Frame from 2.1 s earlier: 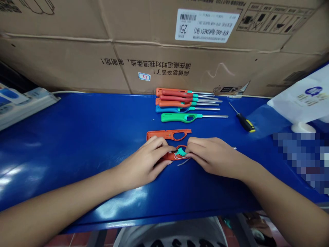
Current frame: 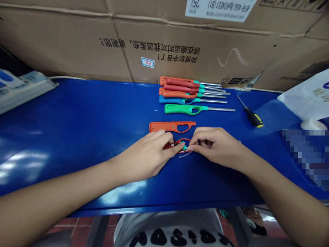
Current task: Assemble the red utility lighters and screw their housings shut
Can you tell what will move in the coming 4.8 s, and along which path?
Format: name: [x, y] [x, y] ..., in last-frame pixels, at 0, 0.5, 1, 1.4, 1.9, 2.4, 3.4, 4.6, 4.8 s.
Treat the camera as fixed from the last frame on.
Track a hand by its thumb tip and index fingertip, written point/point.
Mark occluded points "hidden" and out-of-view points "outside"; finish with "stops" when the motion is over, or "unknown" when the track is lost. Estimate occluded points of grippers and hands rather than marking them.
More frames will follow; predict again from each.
small clear gas tank: hidden hidden hidden hidden hidden hidden hidden [214, 103] [182, 136]
left hand: [172, 154]/[184, 146] [173, 153]/[180, 150] [172, 154]/[182, 152] [172, 153]/[184, 151] [171, 153]/[184, 152] [172, 153]/[185, 152] [174, 152]/[183, 148] [174, 149]/[181, 140] [178, 148]/[181, 127]
right hand: [189, 146]/[191, 151] [190, 147]/[191, 150] [197, 149]/[195, 154] [201, 150]/[195, 155] [201, 152]/[196, 157] [200, 152]/[194, 157] [205, 137]/[208, 142] [210, 104]/[213, 104] [182, 140]/[182, 138]

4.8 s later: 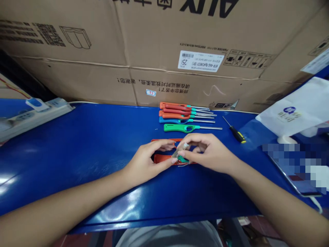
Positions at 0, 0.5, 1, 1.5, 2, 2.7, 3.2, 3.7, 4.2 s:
small clear gas tank: [179, 150] [173, 154] [171, 158] [168, 148] [168, 152] [168, 154] stops
left hand: [177, 161]/[178, 144] [174, 159]/[178, 154] [174, 162]/[179, 156] [171, 153]/[176, 144] [170, 155]/[176, 149] [170, 156]/[177, 151] stops
right hand: [179, 153]/[179, 152] [180, 155]/[177, 153] [178, 158]/[176, 158] [186, 169]/[183, 166] [181, 159]/[184, 159] [181, 155]/[183, 157] [180, 156]/[183, 158] stops

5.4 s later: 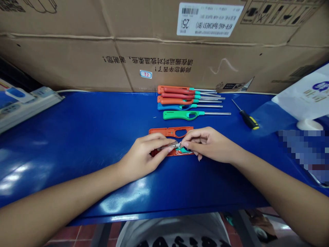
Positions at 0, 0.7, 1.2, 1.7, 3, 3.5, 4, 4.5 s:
left hand: [172, 149]/[178, 143] [172, 150]/[180, 144] [172, 149]/[178, 142] [173, 149]/[178, 143] [171, 152]/[179, 149] [167, 152]/[173, 151] stops
right hand: [181, 145]/[181, 148] [179, 147]/[180, 150] [178, 147]/[180, 148] [179, 145]/[180, 148] [188, 150]/[178, 141] [187, 156]/[179, 148] [188, 154]/[179, 146] [192, 150]/[179, 146]

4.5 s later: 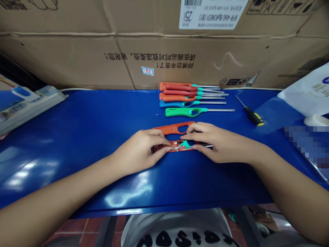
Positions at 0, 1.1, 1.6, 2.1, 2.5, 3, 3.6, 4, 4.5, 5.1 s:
left hand: [170, 149]/[175, 148] [169, 150]/[175, 150] [170, 151]/[172, 151] [172, 152]/[178, 145] [173, 155]/[186, 148] [172, 154]/[186, 150] [171, 152]/[186, 149] [172, 152]/[184, 148] [171, 152]/[179, 144] [171, 151]/[176, 144]
right hand: [195, 147]/[182, 143] [188, 167]/[177, 144] [192, 169]/[177, 148] [197, 147]/[191, 147] [196, 148]/[193, 151] [194, 148]/[193, 151] [196, 148]/[193, 151] [200, 145]/[195, 147] [204, 147]/[203, 147] [207, 147]/[213, 146]

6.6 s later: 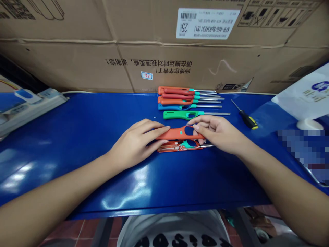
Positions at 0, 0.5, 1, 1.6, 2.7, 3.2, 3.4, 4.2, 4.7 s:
red utility lighter body with metal barrel: [180, 146] [180, 147] [179, 147] [179, 148] [178, 148] [178, 148] [177, 149] [179, 138] [178, 138]
red lighter housing cover: [177, 134] [177, 143] [177, 145] [177, 146] [175, 146] [175, 147] [175, 147] [174, 137] [174, 138]
left hand: [164, 141]/[170, 129] [167, 150]/[172, 140] [166, 152]/[170, 144] [166, 153]/[170, 145] [171, 154]/[171, 145] [172, 154]/[170, 150] [172, 154]/[171, 150] [167, 145]/[168, 138] [169, 144]/[167, 146]
right hand: [189, 127]/[188, 127] [189, 149]/[186, 138] [188, 149]/[187, 141] [188, 151]/[188, 142] [187, 150]/[186, 144] [187, 150]/[186, 147] [183, 152]/[180, 145] [191, 140]/[190, 138] [192, 137]/[189, 135]

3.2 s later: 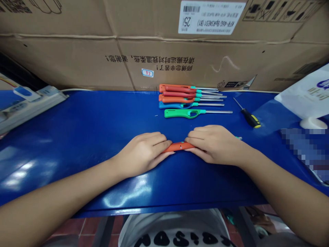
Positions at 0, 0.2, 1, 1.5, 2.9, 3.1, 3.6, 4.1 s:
red utility lighter body with metal barrel: [180, 147] [179, 147] [180, 136] [179, 137] [178, 143] [177, 142] [177, 138] [178, 141]
red lighter housing cover: [177, 145] [176, 146] [176, 136] [176, 137] [175, 144] [174, 142] [173, 138] [175, 141]
left hand: [173, 153]/[171, 149] [174, 152]/[172, 149] [168, 144]/[169, 137] [171, 142]/[169, 144] [171, 152]/[176, 146] [170, 150]/[174, 143] [171, 146]/[172, 143] [170, 146]/[175, 143]
right hand: [188, 149]/[187, 146] [185, 151]/[182, 144] [192, 138]/[192, 137] [193, 136]/[191, 134] [194, 145]/[193, 147] [189, 145]/[189, 145] [191, 140]/[195, 142] [188, 144]/[183, 142]

